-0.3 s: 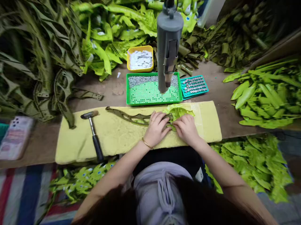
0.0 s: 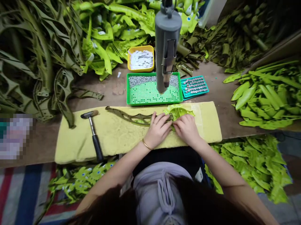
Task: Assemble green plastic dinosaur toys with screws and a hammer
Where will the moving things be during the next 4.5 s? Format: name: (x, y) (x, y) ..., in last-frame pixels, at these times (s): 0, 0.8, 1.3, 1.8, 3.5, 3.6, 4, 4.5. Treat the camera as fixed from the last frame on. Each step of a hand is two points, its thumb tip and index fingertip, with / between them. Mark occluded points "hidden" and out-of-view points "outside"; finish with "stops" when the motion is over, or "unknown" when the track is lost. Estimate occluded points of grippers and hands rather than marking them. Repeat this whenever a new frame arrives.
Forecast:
green dinosaur shell with blue eye: hidden hidden hidden hidden (222, 9) (249, 11) (188, 131) (170, 116)
left hand: (170, 128)/(172, 123) (175, 123)/(171, 126) (176, 121)/(173, 124) (175, 122)/(172, 125) (165, 125)/(166, 123) (166, 126)/(167, 123) (149, 143)/(164, 124) (140, 127)/(138, 123)
right hand: (174, 124)/(173, 124) (180, 128)/(179, 127) (181, 130)/(178, 129) (179, 128)/(177, 128) outside/(225, 11) outside/(235, 33) (209, 147)/(201, 141) (181, 125)/(179, 107)

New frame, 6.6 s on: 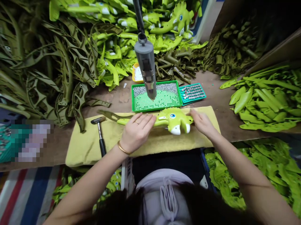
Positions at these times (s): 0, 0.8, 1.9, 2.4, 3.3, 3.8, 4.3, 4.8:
olive lattice bow limb: (121, 118) (130, 122) (136, 123) (133, 122) (137, 119) (137, 119) (134, 119) (127, 114)
green dinosaur shell with blue eye: (169, 118) (191, 113) (169, 127) (178, 121) (179, 122) (179, 120) (177, 119) (175, 116)
olive lattice bow limb: hidden hidden hidden hidden (236, 95) (257, 106) (245, 98) (225, 93)
left hand: (156, 128)/(158, 121) (160, 123)/(162, 116) (132, 132)/(139, 130) (182, 124)/(176, 112) (179, 128)/(177, 118) (181, 126)/(178, 114) (181, 127)/(178, 114) (176, 122)/(177, 114)
right hand: (189, 110)/(186, 118) (165, 119)/(163, 115) (209, 55)/(212, 51) unknown

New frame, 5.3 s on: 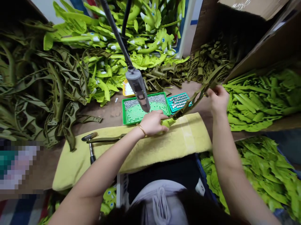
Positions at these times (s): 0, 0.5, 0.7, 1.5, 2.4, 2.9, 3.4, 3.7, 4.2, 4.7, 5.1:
olive lattice bow limb: (113, 139) (111, 141) (108, 141) (114, 141) (126, 124) (120, 134) (116, 142) (113, 141) (113, 140) (116, 140) (113, 133)
green dinosaur shell with blue eye: (166, 123) (163, 123) (162, 123) (166, 126) (158, 129) (152, 124) (149, 130) (145, 130) (144, 132) stops
olive lattice bow limb: (198, 96) (194, 94) (192, 94) (213, 102) (194, 104) (191, 104) (192, 111) (188, 108) (187, 108) (188, 111) (184, 122)
olive grip cover: (175, 101) (176, 120) (175, 120) (180, 124) hidden hidden hidden hidden hidden hidden hidden
green curved cover strip: hidden hidden hidden hidden (213, 104) (192, 115) (191, 119) (187, 112) (185, 113) (186, 116) (183, 124)
left hand: (168, 128)/(168, 119) (169, 127)/(168, 119) (168, 127)/(167, 119) (178, 135)/(168, 128) (184, 120)/(180, 117) (181, 119)/(180, 118) (180, 126)/(180, 110) (177, 125)/(178, 110) (175, 128)/(177, 113) (176, 130)/(178, 115) (176, 133)/(177, 127)

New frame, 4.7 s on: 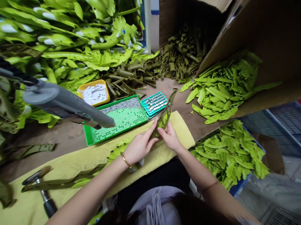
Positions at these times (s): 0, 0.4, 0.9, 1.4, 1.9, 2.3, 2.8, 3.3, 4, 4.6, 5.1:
olive lattice bow limb: (71, 181) (65, 172) (51, 169) (55, 168) (54, 171) (51, 173) (47, 180) (38, 191) (50, 177) (42, 174) (36, 170)
green dinosaur shell with blue eye: (118, 154) (116, 154) (105, 154) (105, 152) (102, 154) (99, 155) (99, 160) (96, 166) (103, 154) (97, 162) (93, 162)
olive lattice bow limb: (166, 114) (164, 126) (159, 130) (158, 129) (158, 127) (156, 123) (160, 126) (162, 124) (160, 121) (150, 133) (144, 137)
green curved cover strip: (165, 120) (163, 129) (157, 135) (156, 134) hidden hidden hidden hidden hidden hidden hidden
green curved cover strip: hidden hidden (212, 83) (220, 77) (150, 143) (154, 133) (155, 137) (159, 131) (158, 131) (150, 140) (146, 143)
gray electric screwdriver: (66, 106) (66, 106) (66, 106) (66, 106) (66, 106) (66, 106) (66, 106) (66, 106) (66, 106) (66, 106) (102, 101)
left hand: (157, 139)/(156, 121) (156, 142)/(158, 133) (148, 147)/(150, 137) (148, 148)/(150, 143) (151, 139)/(149, 141) (149, 145)/(148, 140) (151, 149)/(148, 141) (166, 137)/(157, 135) (151, 143)/(150, 136) (136, 157)/(135, 148) (133, 155)/(131, 146)
right hand: (157, 129)/(158, 123) (218, 88)/(226, 84) (210, 84)/(210, 82) (217, 80)/(220, 77) (152, 144)/(147, 138) (157, 134)/(160, 127) (159, 132)/(164, 135) (164, 127)/(167, 131) (145, 147)/(147, 149) (124, 106)/(125, 107) (97, 119)/(101, 106)

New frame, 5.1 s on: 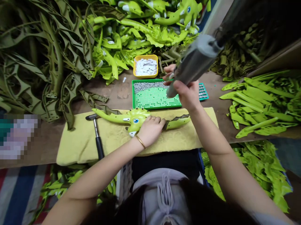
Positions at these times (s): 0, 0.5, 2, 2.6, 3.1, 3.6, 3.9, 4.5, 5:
olive lattice bow limb: (178, 118) (177, 113) (179, 113) (176, 112) (174, 114) (174, 117) (178, 113) (179, 113) (174, 116)
green curved cover strip: (178, 124) (177, 120) (179, 119) (177, 118) (173, 120) (174, 122) (179, 119) (181, 118) (175, 121)
gray electric screwdriver: (192, 64) (197, 78) hidden (200, 83) (198, 113) (201, 103) (199, 82) (209, 82) (194, 100)
left hand: (164, 129)/(164, 121) (170, 125)/(169, 118) (171, 126)/(172, 119) (167, 125)/(166, 117) (167, 125)/(165, 116) (168, 126)/(166, 117) stops
right hand: (170, 81)/(168, 74) (179, 81)/(181, 78) unknown

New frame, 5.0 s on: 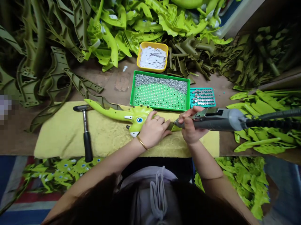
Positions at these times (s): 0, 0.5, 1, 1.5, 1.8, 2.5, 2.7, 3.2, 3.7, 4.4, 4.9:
olive lattice bow limb: (98, 100) (101, 100) (98, 98) (96, 100) (94, 101) (91, 100) (89, 100) (103, 102) (101, 102) (103, 100) (105, 99)
green dinosaur shell with blue eye: (137, 119) (138, 119) (138, 118) (140, 117) (139, 117) (139, 117) (139, 119) (143, 121) (143, 121) (152, 121) (154, 121)
olive lattice bow limb: (177, 122) (183, 121) (184, 120) hidden hidden hidden hidden (199, 123) (200, 121) (198, 120) (198, 119)
olive grip cover: hidden (163, 126) (164, 126) (160, 126) (160, 126) (163, 128) (164, 128) (167, 130) (168, 128) (171, 123) (173, 119)
green curved cover strip: (176, 128) (180, 126) (182, 126) hidden hidden hidden hidden (180, 130) (181, 129) (198, 126) (199, 124)
gray electric screwdriver: (213, 120) (213, 96) (229, 96) (204, 121) (198, 123) (190, 128) (191, 131) (204, 90) (215, 90) (193, 110) (196, 90)
left hand: (170, 132)/(170, 122) (153, 143)/(152, 144) (147, 130)/(146, 127) (151, 130)/(150, 126) (151, 130)/(150, 126) (152, 130)/(149, 126) (153, 131)/(149, 126) (142, 134)/(136, 126) (145, 134)/(139, 127) (153, 135)/(147, 128) (154, 133)/(149, 127)
right hand: (185, 120)/(193, 110) (192, 92)/(198, 87) (203, 93)/(212, 85) (171, 128)/(179, 110) (166, 128)/(174, 111) (159, 132)/(166, 117) (156, 136)/(165, 121) (184, 85)/(190, 81) (190, 89)/(197, 81) (167, 114)/(177, 98) (174, 91)/(182, 81)

